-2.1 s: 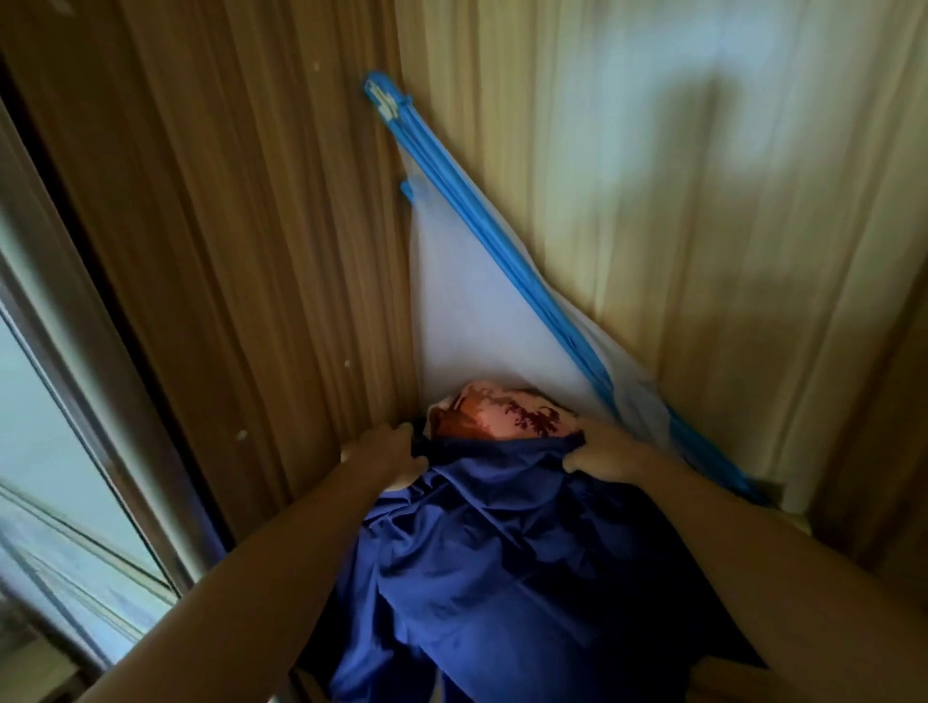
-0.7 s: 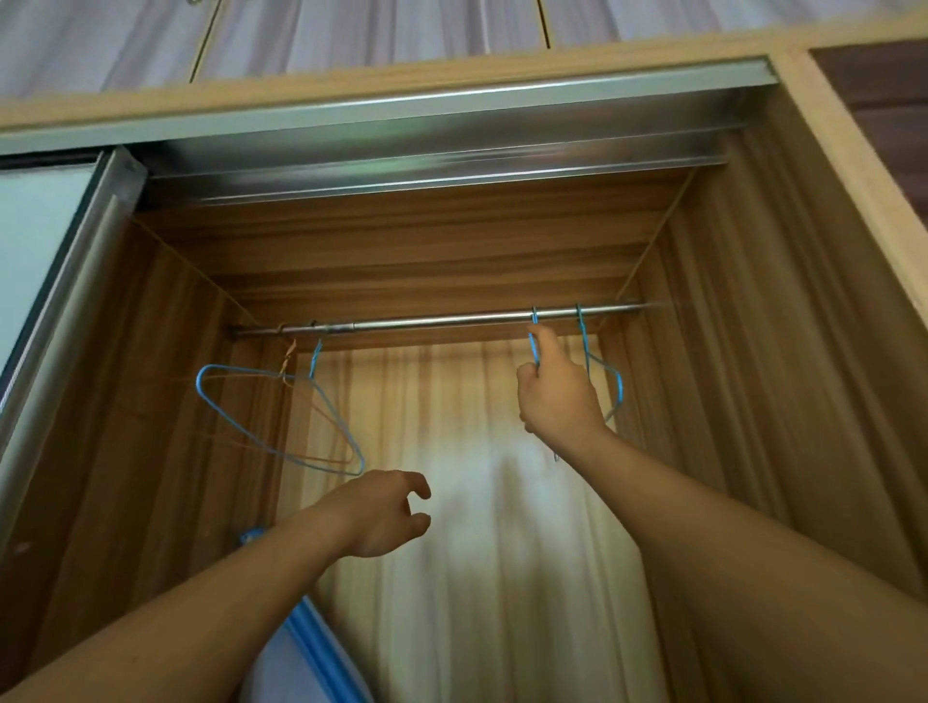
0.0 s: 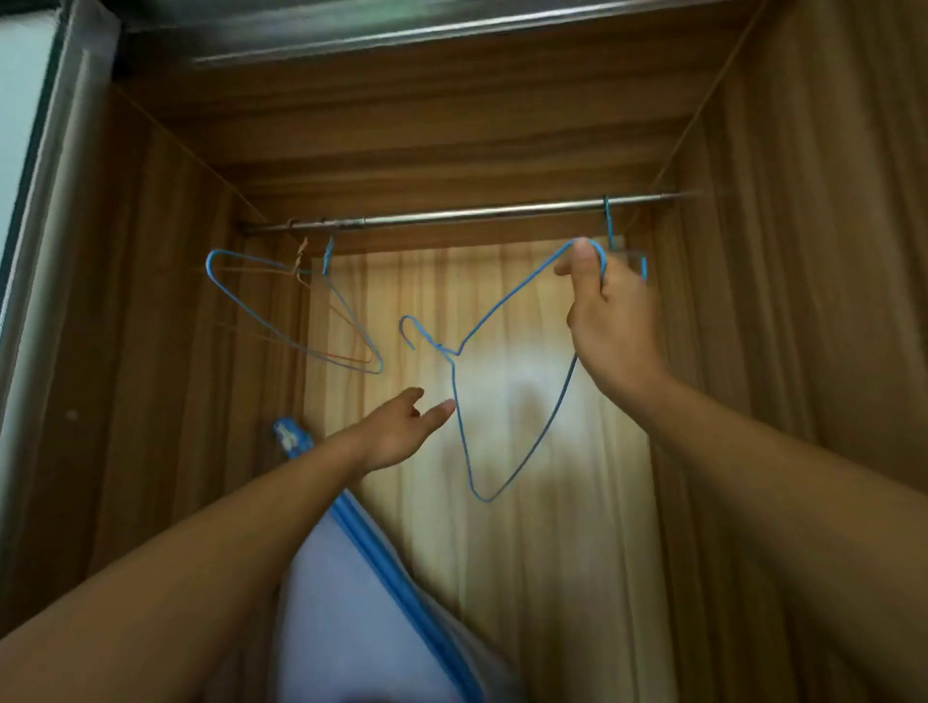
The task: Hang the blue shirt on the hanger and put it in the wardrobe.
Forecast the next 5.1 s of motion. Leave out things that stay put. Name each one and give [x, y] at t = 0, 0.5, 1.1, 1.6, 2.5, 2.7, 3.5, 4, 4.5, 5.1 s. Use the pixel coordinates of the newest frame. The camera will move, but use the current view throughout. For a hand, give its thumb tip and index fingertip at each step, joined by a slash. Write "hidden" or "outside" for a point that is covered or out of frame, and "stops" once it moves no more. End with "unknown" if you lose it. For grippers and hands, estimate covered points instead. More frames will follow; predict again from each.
blue wire hanger: [486, 370] [404, 608] outside outside outside outside [352, 666] [421, 649] [482, 618] [507, 601]
left hand: [455, 398]/[425, 390] [359, 584]/[365, 616] outside outside [341, 660]/[339, 701] [335, 651]/[335, 692] [365, 670]/[360, 693] outside outside outside
right hand: [587, 239]/[556, 279] [501, 515]/[505, 530] outside [474, 613]/[470, 637] [530, 585]/[525, 589] [507, 588]/[530, 610] outside/[418, 636] [451, 638]/[478, 644] [508, 620]/[528, 633] [535, 599]/[556, 611]

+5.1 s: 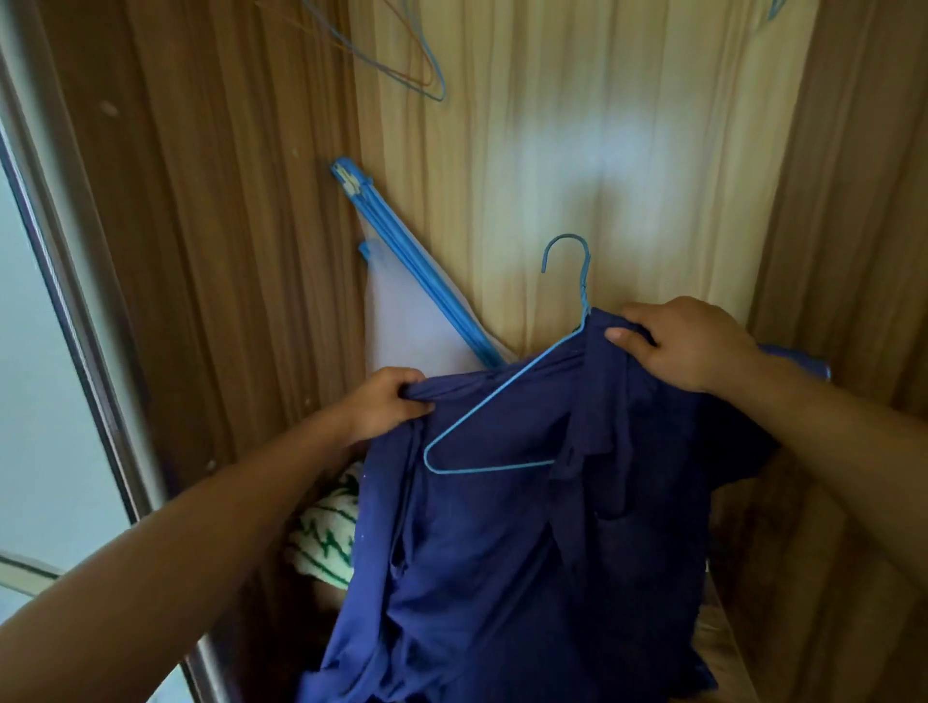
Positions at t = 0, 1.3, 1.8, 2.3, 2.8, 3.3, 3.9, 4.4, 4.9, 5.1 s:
dark blue shirt: [536, 536] [549, 266] [666, 142] [738, 59] [771, 93] [748, 137] [719, 189] [692, 199] stops
blue wire hanger: [581, 330] [555, 45] outside outside outside outside outside outside hidden hidden
left hand: [428, 410]/[419, 409] [473, 101]/[485, 88] outside outside [658, 26]/outside [631, 93]/[665, 42] [639, 151]/[656, 97] [488, 386]/[480, 368] [355, 618]/[332, 627] outside
right hand: [612, 329]/[631, 343] [651, 46]/[665, 61] outside outside outside outside [707, 96]/[716, 96] [570, 370]/[583, 358] [459, 564]/[472, 558] [390, 699]/[401, 673]

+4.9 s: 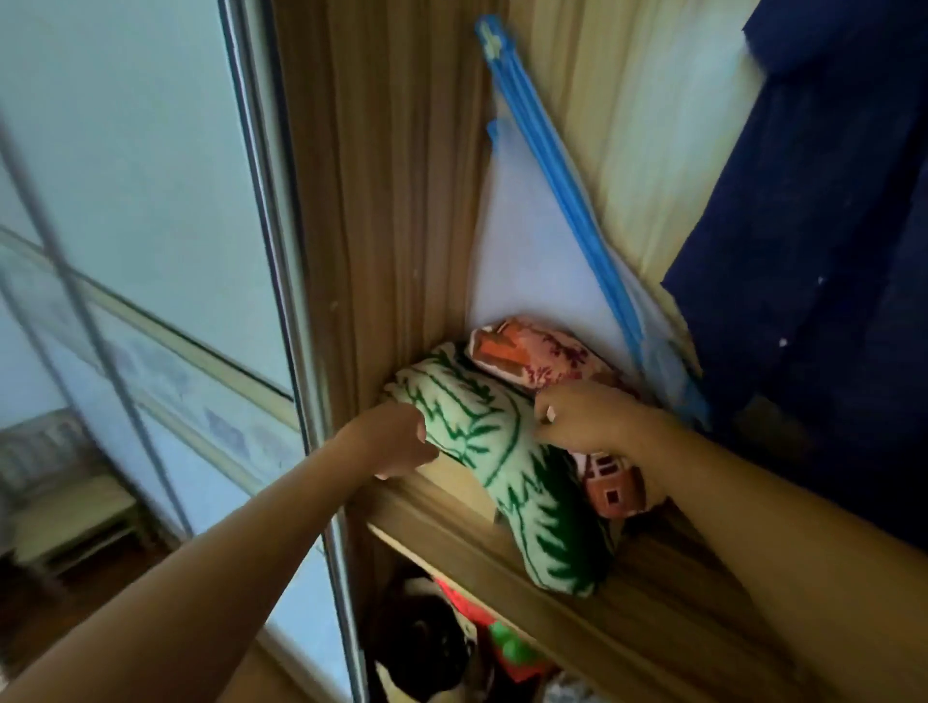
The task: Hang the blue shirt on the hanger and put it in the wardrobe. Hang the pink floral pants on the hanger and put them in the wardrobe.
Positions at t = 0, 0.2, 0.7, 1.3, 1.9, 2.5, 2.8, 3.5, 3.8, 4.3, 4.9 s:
left hand: [435, 448]/[415, 451] [353, 567]/[337, 560] outside unknown
right hand: [532, 433]/[545, 433] [453, 514]/[464, 502] outside outside unknown

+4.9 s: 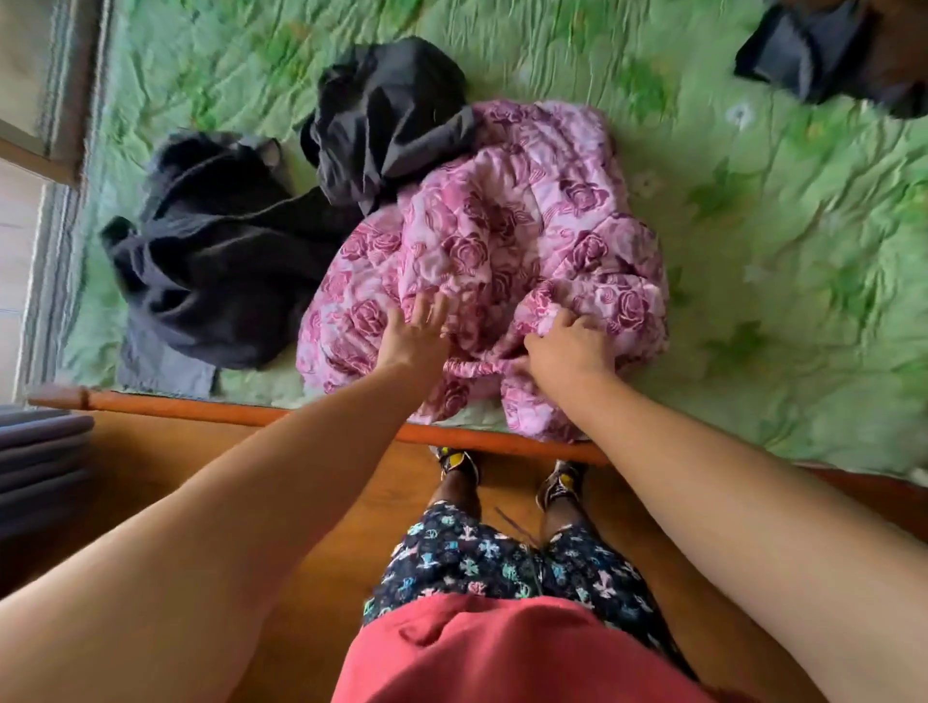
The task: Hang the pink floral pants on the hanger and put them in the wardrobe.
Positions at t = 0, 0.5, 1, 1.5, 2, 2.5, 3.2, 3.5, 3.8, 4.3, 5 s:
pink floral pants: [493, 275] [504, 290] [700, 138] outside outside outside hidden hidden hidden hidden hidden
left hand: [423, 361]/[442, 325] [440, 212]/[427, 177] unknown
right hand: [533, 354]/[540, 342] [659, 262]/[701, 220] unknown

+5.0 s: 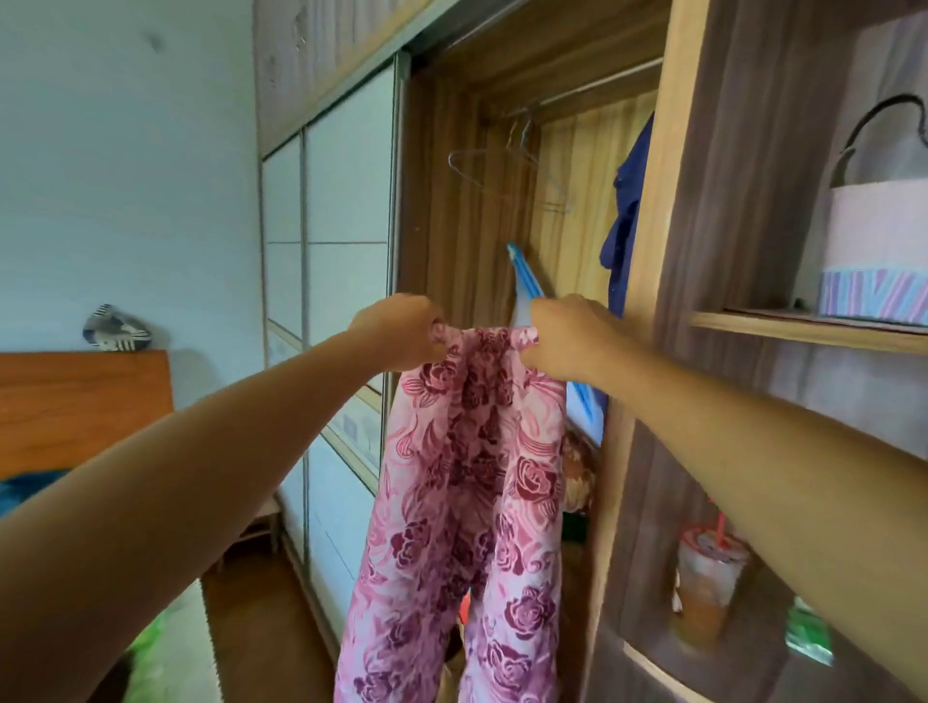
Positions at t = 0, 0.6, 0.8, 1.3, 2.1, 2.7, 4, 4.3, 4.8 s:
pink floral pants: [464, 522] [465, 391] [470, 355] [511, 306] [519, 328] [508, 393] hidden hidden hidden
left hand: [441, 344]/[430, 341] [429, 281]/[427, 281] [437, 259]/[439, 262] [475, 207]/[485, 202] [498, 266]/[497, 269] [483, 358]/[485, 359] [482, 180]/[484, 143] [467, 185]/[470, 141] [482, 160]/[487, 140]
right hand: [526, 349]/[549, 335] [555, 287]/[553, 280] [565, 262]/[567, 253] [615, 205]/[620, 187] [598, 273]/[596, 270] [558, 376]/[557, 374] [541, 203]/[548, 195] [542, 210]/[551, 200] [550, 219]/[563, 212]

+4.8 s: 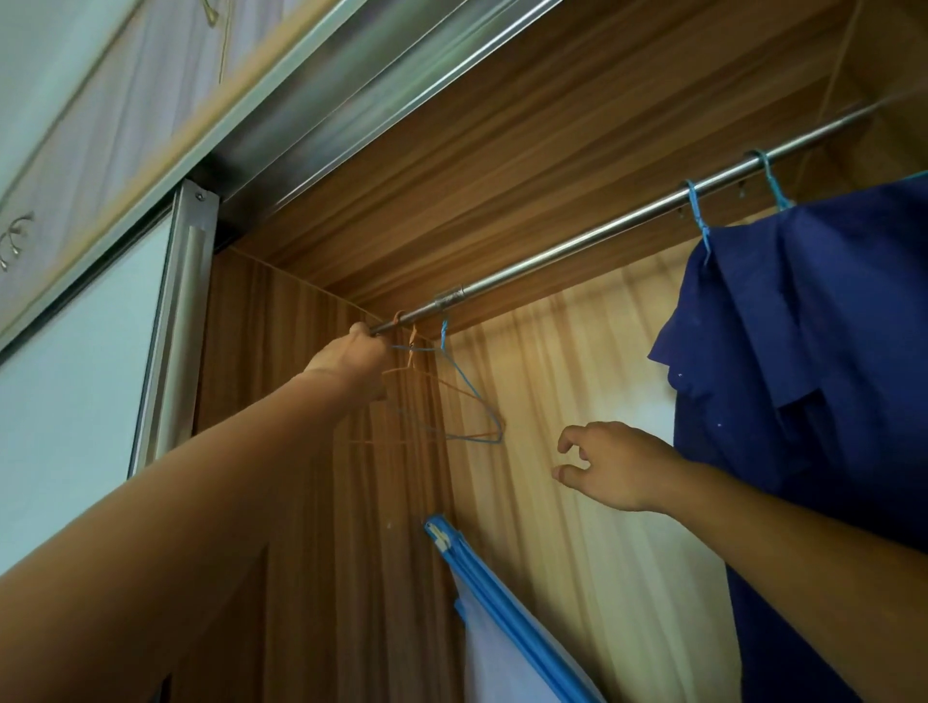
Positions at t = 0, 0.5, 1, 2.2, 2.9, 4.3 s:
blue wire hanger: [439, 374] [494, 381] [578, 530] outside outside outside
left hand: [376, 379]/[380, 347] [407, 362]/[410, 363] [416, 525]/[415, 557] outside outside outside
right hand: [552, 467]/[560, 448] [594, 466]/[607, 453] [628, 601]/[638, 619] outside outside outside

